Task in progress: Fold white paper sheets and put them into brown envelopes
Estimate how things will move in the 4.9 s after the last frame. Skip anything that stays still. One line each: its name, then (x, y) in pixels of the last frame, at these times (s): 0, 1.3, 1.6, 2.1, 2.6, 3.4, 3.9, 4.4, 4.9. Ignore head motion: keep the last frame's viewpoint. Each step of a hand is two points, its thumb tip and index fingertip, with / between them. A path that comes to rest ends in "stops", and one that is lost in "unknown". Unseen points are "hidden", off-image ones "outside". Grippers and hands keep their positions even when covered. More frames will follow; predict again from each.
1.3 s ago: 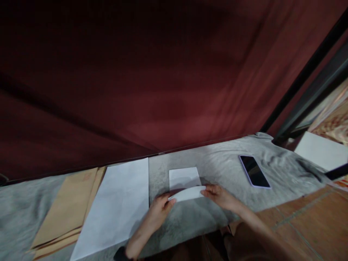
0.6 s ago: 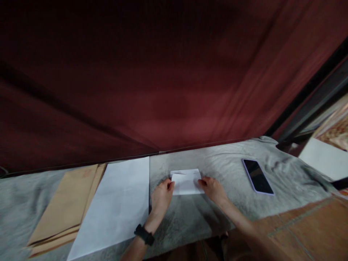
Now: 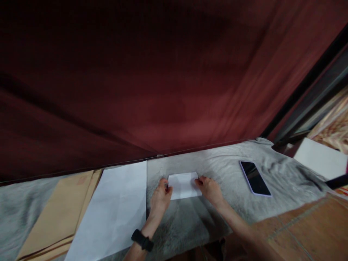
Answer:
folded white paper sheet: (184, 186) (183, 185) (183, 185) (184, 185) (185, 185) (182, 186) (184, 185) (184, 185) (187, 177)
left hand: (169, 188)/(169, 184) (168, 189)/(170, 184) (189, 189)/(187, 176) (181, 188)/(177, 176) (176, 190)/(171, 178) (175, 191)/(171, 179) (171, 190)/(169, 179) (172, 187)/(167, 176) (172, 182)/(169, 174)
right hand: (197, 181)/(200, 185) (182, 192)/(182, 179) (186, 194)/(181, 181) (190, 187)/(190, 174) (198, 186)/(197, 174) (188, 188)/(188, 175) (187, 196)/(187, 181) (185, 199)/(184, 184) (194, 176)/(186, 178)

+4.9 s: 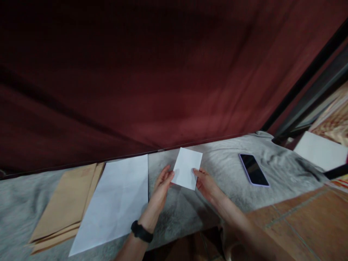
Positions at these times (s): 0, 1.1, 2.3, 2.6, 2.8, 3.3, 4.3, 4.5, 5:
folded white paper sheet: (187, 168) (182, 179) (181, 179) (182, 179) stops
left hand: (172, 173)/(170, 166) (169, 177)/(166, 164) (174, 189)/(168, 176) (174, 189)/(168, 177) (175, 188)/(170, 175) (191, 198)/(184, 180) (178, 189)/(175, 176) (176, 191)/(172, 178) (176, 191)/(176, 177)
right hand: (193, 168)/(186, 170) (181, 184)/(177, 175) (196, 176)/(194, 169) (196, 176)/(195, 173) (195, 177)/(195, 179) (199, 176)/(198, 178) (189, 181)/(189, 170) (194, 180)/(193, 170) (184, 186)/(180, 176)

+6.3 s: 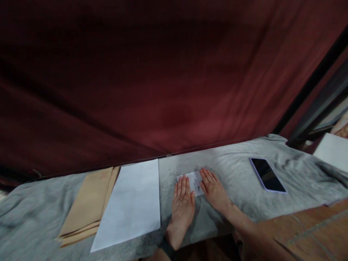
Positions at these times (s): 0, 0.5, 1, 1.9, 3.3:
folded white paper sheet: (193, 184) (193, 184) (194, 184) (186, 174) (186, 187)
left hand: (189, 193)/(187, 179) (188, 196)/(184, 182) (189, 196)/(182, 183) (182, 180)/(182, 177) unknown
right hand: (202, 184)/(199, 173) (202, 182)/(201, 172) (207, 179)/(206, 182) (195, 179)/(192, 180) (196, 187)/(196, 175)

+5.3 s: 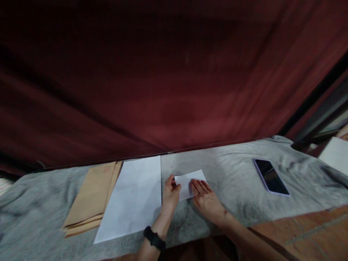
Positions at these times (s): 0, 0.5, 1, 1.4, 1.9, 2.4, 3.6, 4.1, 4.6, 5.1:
folded white paper sheet: (190, 184) (197, 179) (194, 187) stops
left hand: (179, 183)/(174, 175) (183, 181)/(180, 175) (178, 186)/(186, 176) (208, 206)/(201, 186) (213, 215)/(204, 192) (210, 215)/(205, 193) (187, 201)/(184, 185) (187, 201)/(183, 185) (186, 198)/(186, 184) (194, 203)/(192, 186)
right hand: (195, 197)/(189, 185) (203, 179)/(198, 179) (205, 183)/(206, 183) (207, 184)/(207, 187) (209, 184)/(210, 187) (192, 196)/(187, 186) (203, 188)/(201, 176) (206, 183)/(204, 172) (208, 181)/(205, 171) (189, 190)/(186, 182)

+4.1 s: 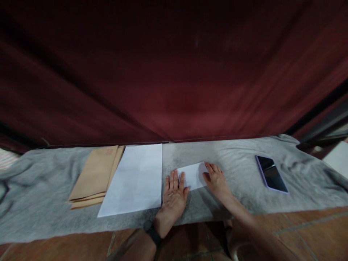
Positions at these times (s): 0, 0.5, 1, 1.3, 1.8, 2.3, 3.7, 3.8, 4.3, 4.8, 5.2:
left hand: (185, 188)/(183, 173) (185, 185)/(186, 172) (192, 190)/(192, 175) (193, 194)/(190, 178) (186, 187)/(186, 173) (187, 185)/(185, 172) (188, 186)/(186, 172) (188, 185)/(186, 171) (184, 179)/(181, 168) (191, 184)/(190, 169) (191, 186)/(191, 172)
right hand: (206, 173)/(204, 164) (208, 171)/(205, 163) (189, 179)/(186, 171) (189, 177)/(185, 169) (190, 180)/(186, 170) (194, 182)/(190, 171) (194, 186)/(189, 174) (195, 185)/(190, 173) (200, 182)/(198, 170) (201, 180)/(201, 169) (205, 178)/(204, 168)

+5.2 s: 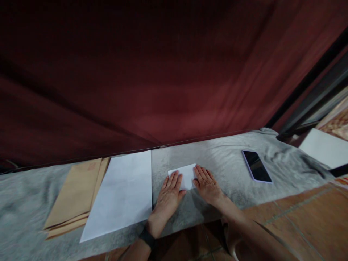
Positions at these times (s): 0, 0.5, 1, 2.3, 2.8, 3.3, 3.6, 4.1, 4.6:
left hand: (183, 191)/(182, 176) (176, 188)/(180, 176) (178, 185)/(178, 172) (174, 185)/(171, 173) (171, 186)/(170, 174) (169, 188)/(168, 176) (181, 195)/(182, 180) (182, 202)/(177, 184) (181, 205)/(174, 187)
right hand: (196, 180)/(194, 170) (186, 183)/(182, 173) (183, 182)/(180, 171) (197, 180)/(197, 168) (182, 185)/(179, 175) (194, 179)/(192, 168) (182, 180)/(179, 171) (182, 180)/(179, 170) (179, 184)/(177, 172)

